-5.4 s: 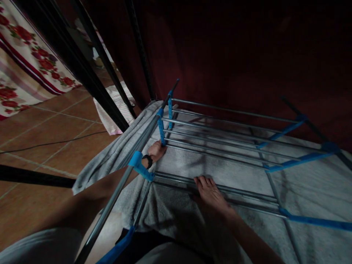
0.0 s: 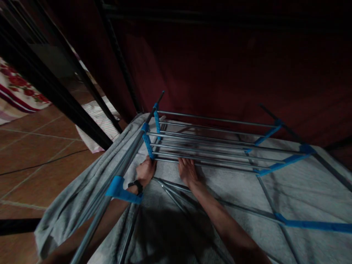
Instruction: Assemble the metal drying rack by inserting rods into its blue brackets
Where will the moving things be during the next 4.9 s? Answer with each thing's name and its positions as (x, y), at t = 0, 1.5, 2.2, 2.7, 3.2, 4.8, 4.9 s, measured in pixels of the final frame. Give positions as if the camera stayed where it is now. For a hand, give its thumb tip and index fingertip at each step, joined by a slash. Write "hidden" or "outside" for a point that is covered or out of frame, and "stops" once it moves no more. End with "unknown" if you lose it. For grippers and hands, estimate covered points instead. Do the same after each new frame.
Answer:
left hand: (154, 161)/(150, 160) (157, 162)/(149, 163) (157, 159)/(151, 161) (156, 160)/(151, 161) (155, 166)/(153, 165) (154, 175)/(153, 157) (154, 174)/(154, 156)

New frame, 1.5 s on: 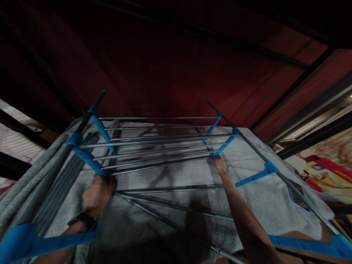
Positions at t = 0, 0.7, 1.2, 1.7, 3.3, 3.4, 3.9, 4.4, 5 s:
metal drying rack with blue brackets: (161, 150) (171, 149) (175, 149) (170, 151) (162, 151) (164, 151) (165, 152) (166, 150) (168, 150)
thin metal rod: (159, 118) (159, 118) hidden hidden hidden hidden (167, 97) (174, 95) (170, 116)
left hand: (114, 175)/(104, 179) (114, 171)/(107, 175) (112, 172)/(107, 175) (113, 180)/(109, 179) (114, 190)/(110, 169) (114, 189)/(110, 168) (100, 183)/(107, 173) (72, 107)/(75, 105) (100, 107)/(109, 115)

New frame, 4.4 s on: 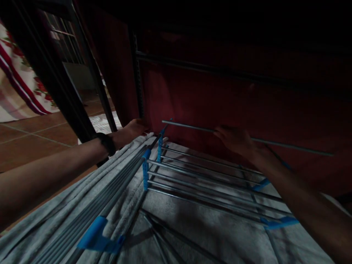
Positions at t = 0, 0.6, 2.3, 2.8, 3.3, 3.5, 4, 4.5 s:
metal drying rack with blue brackets: (209, 189) (213, 192) (224, 188) (224, 188) (224, 188) (224, 186) stops
thin metal rod: (239, 138) (221, 153) (209, 150) (210, 150) (206, 148) stops
left hand: (150, 128)/(151, 126) (167, 132)/(168, 137) (235, 146)/(235, 143) (251, 163)/(253, 168) (254, 161)/(255, 165) (254, 162)/(255, 166) (253, 162)/(252, 167) (252, 162)/(252, 168)
right hand: (216, 133)/(215, 134) (206, 148)/(204, 148) unknown

